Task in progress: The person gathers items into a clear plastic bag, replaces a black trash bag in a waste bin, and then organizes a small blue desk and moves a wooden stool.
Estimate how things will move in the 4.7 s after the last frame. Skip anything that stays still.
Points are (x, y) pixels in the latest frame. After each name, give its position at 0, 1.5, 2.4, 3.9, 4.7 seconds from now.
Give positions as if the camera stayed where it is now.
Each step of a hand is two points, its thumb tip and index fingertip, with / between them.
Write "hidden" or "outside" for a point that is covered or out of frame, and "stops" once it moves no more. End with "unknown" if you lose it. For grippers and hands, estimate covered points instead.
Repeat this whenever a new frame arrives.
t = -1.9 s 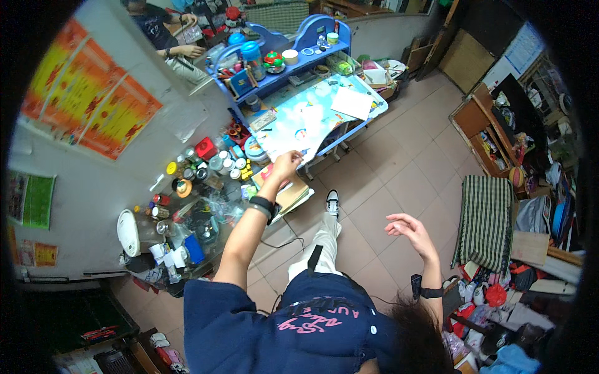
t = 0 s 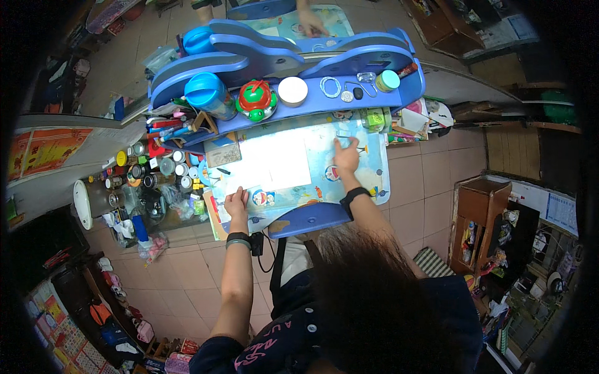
small pale blue eraser: (343, 142) (308, 94) (271, 89) hidden hidden
left hand: (239, 187)/(239, 191) (286, 143)/(278, 138) (305, 208)/(296, 185) (448, 253)/(455, 239) (486, 262)/(489, 260)
right hand: (336, 140)/(351, 139) (326, 99)/(327, 91) (357, 131)/(360, 134) (443, 241)/(437, 229) (487, 271)/(484, 254)

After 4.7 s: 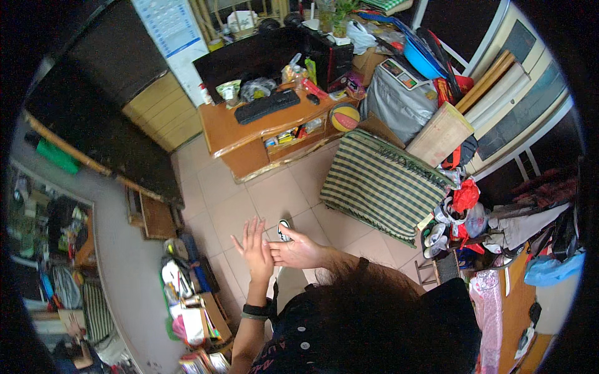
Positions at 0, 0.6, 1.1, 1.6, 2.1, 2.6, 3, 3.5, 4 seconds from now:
multicolored basketball: (344, 118) (344, 118) (332, 126) (340, 134) (371, 136) (362, 142) stops
left hand: (265, 239)/(264, 221) (277, 143)/(281, 148) (304, 129)/(305, 134) (324, 122)/(322, 130) (356, 122)/(356, 130) (344, 124)/(340, 130) (349, 113)/(358, 116) (340, 128)/(350, 129) (352, 221)/(376, 223)
right hand: (279, 225)/(256, 248) (323, 118)/(305, 125) (347, 127)/(346, 138) (353, 135)/(357, 142) (381, 138)/(383, 144) (362, 135)/(360, 141) (340, 125)/(331, 126) (357, 134)/(335, 112) (376, 226)/(358, 201)

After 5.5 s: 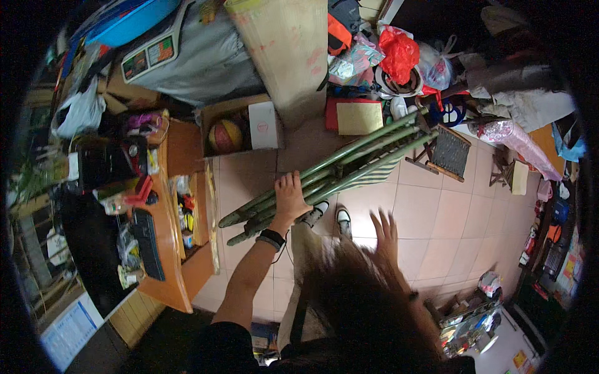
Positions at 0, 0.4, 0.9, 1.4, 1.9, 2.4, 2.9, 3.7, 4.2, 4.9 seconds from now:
green striped folding cot: (332, 176) (343, 210) (318, 232) (244, 260) (207, 240) (202, 229) (196, 233) (246, 219) stops
left hand: (310, 205)/(296, 172) (335, 241)/(322, 215) (306, 267)/(289, 241) (246, 296)/(221, 282) (213, 282)/(192, 272) (208, 276)/(183, 266) (200, 274)/(183, 258) (212, 254)/(214, 252) unknown
right hand: (365, 246)/(374, 213) (377, 222)/(356, 200) (349, 246)/(322, 226) (256, 262)/(223, 261) (201, 245)/(183, 253) (185, 241)/(170, 247) (241, 254)/(224, 242) (350, 332)/(350, 330) (380, 302)/(374, 301) (450, 285)/(446, 282)

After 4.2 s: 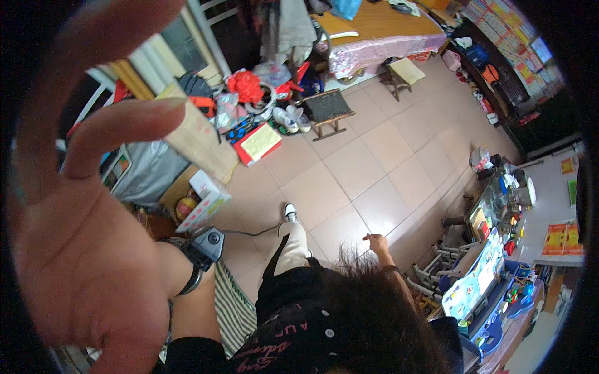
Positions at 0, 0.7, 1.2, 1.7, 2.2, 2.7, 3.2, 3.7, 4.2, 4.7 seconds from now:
folding stool with black seat: (328, 108) (328, 108) (328, 108) (326, 124) (346, 107) (358, 81) stops
wooden stool with pale yellow seat: (405, 72) (405, 72) (405, 72) (411, 83) (408, 78) (398, 79) (387, 77) (381, 82) stops
left hand: (39, 248)/(103, 181) outside (337, 88)/(336, 90) (322, 119)/(320, 115) (342, 103)/(339, 104) (372, 95)/(368, 84) (367, 100)/(372, 93) (366, 100)/(368, 90) (364, 106)/(366, 92) (367, 106)/(367, 95)
right hand: (367, 234)/(365, 240) (405, 170)/(400, 173) (412, 107)/(410, 110) (423, 98)/(427, 104) (418, 91)/(417, 97) (404, 95)/(405, 102) (392, 90)/(394, 99) (386, 97)/(389, 105) (386, 95)/(389, 102) (388, 92)/(388, 101)

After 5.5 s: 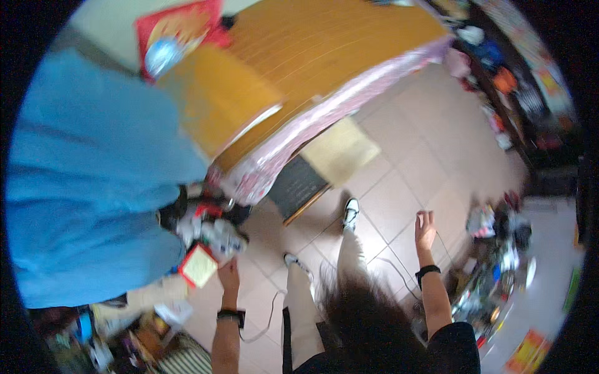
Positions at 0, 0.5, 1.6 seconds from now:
left hand: (234, 259)/(234, 266) (253, 245)/(251, 254) (472, 86)/(463, 88)
right hand: (420, 219)/(421, 214) (425, 321)/(423, 322) (468, 248)/(466, 249)

